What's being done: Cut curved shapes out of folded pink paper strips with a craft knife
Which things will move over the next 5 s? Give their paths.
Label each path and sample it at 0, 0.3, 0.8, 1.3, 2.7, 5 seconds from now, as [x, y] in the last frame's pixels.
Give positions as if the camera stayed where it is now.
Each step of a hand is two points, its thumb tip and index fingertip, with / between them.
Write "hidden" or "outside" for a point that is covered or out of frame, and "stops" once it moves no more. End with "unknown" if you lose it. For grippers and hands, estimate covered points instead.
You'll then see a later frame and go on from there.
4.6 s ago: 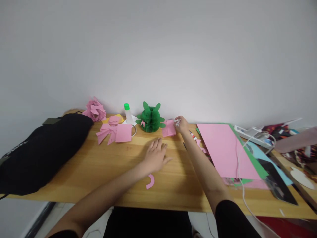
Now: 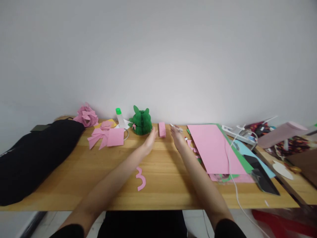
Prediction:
white pen-style craft knife: [176, 128] [181, 168] [168, 173] [171, 171] stops
small folded pink paper sheet: [115, 137] [115, 137] [115, 137] [117, 136] [153, 141] [148, 157]
left hand: [162, 130]/[163, 131] [134, 169]/[135, 169] [133, 176]/[135, 169] [115, 144]/[114, 139] [142, 151]/[145, 147] [141, 143]/[140, 146]
right hand: [174, 125]/[172, 124] [174, 157]/[170, 154] [172, 165]/[163, 159] [141, 176]/[139, 174] [156, 141]/[153, 146] [157, 144]/[160, 152]

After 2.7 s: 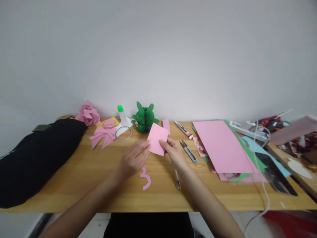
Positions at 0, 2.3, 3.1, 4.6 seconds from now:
small folded pink paper sheet: [158, 139] [153, 156] [157, 159] [157, 159]
glue tube: [184, 130] [184, 130] [180, 125] [165, 124]
left hand: [147, 150]/[150, 147] [145, 142]/[144, 145] [167, 138]/[165, 133] [173, 139]/[172, 131]
right hand: [161, 139]/[158, 145] [162, 143]/[165, 151] [178, 123]/[181, 122] [164, 127]/[166, 125]

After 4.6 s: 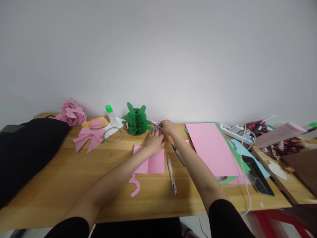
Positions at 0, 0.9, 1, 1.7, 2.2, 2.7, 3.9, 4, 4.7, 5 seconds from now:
small folded pink paper sheet: [150, 161] [140, 167] [147, 165] [147, 165] [147, 165] [147, 165] [147, 165] [147, 163] [145, 163] [143, 163]
glue tube: [158, 125] [161, 129] [161, 128] [161, 126] [160, 126] [160, 127] [162, 129] stops
left hand: [165, 142]/[164, 133] [148, 149]/[147, 143] [152, 146]/[152, 141] [165, 142]/[163, 137] [165, 143]/[162, 137] [165, 143]/[163, 138] [141, 156]/[145, 155] [140, 156]/[148, 153] [141, 156]/[148, 152] [143, 156]/[148, 152]
right hand: [157, 128]/[158, 126] [163, 135]/[163, 136] [163, 133]/[165, 131] [162, 131]/[163, 127] [161, 130]/[163, 127] [160, 131]/[162, 127] [162, 153]/[160, 148] [163, 153]/[160, 149] [163, 159]/[161, 155] [157, 158]/[162, 155]

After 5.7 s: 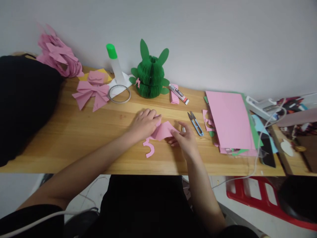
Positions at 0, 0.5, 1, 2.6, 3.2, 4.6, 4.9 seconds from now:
small folded pink paper sheet: [162, 131] [166, 132] [168, 133] [161, 141] [197, 95] [205, 128] [206, 130]
pink paper square: hidden hidden [155, 128] [144, 111] hidden hidden hidden
left hand: [155, 122]/[160, 117] [153, 123]/[160, 117] [152, 122]/[160, 117] [177, 131]/[173, 129] unknown
right hand: [171, 130]/[176, 124] [173, 134]/[171, 132] [173, 136]/[174, 134] [168, 140]/[168, 132] [231, 70]/[215, 81] [231, 82]/[238, 79] [230, 84]/[238, 81]

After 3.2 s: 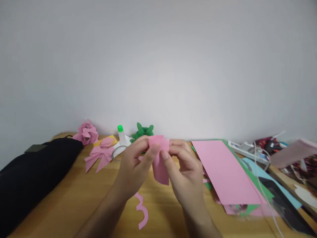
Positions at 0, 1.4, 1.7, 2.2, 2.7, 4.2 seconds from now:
small folded pink paper sheet: [160, 159] [165, 175] [165, 176] [168, 176] [168, 175] [154, 176]
left hand: [159, 143]/[157, 156] [165, 156]/[168, 170] [166, 155]/[170, 169] [165, 155]/[169, 166] [163, 153]/[165, 156] [163, 155]/[163, 164]
right hand: [163, 152]/[159, 156] [168, 154]/[167, 155] [169, 154]/[167, 156] [170, 154]/[167, 157] [171, 154]/[169, 157] [170, 158]/[171, 164]

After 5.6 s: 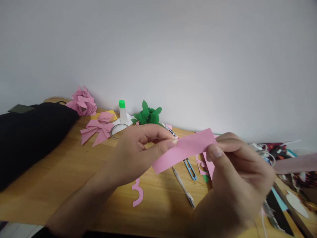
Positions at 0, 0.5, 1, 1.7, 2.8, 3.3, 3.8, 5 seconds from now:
small folded pink paper sheet: [184, 149] [189, 149] [190, 155] [187, 157] [187, 158] [184, 154] [185, 160] [160, 236]
left hand: [174, 141]/[175, 153] [173, 139]/[177, 150] [172, 143]/[174, 156] [178, 148]/[170, 162] [177, 149]/[170, 162] [167, 146]/[164, 161] [175, 149]/[176, 165] outside/[151, 237]

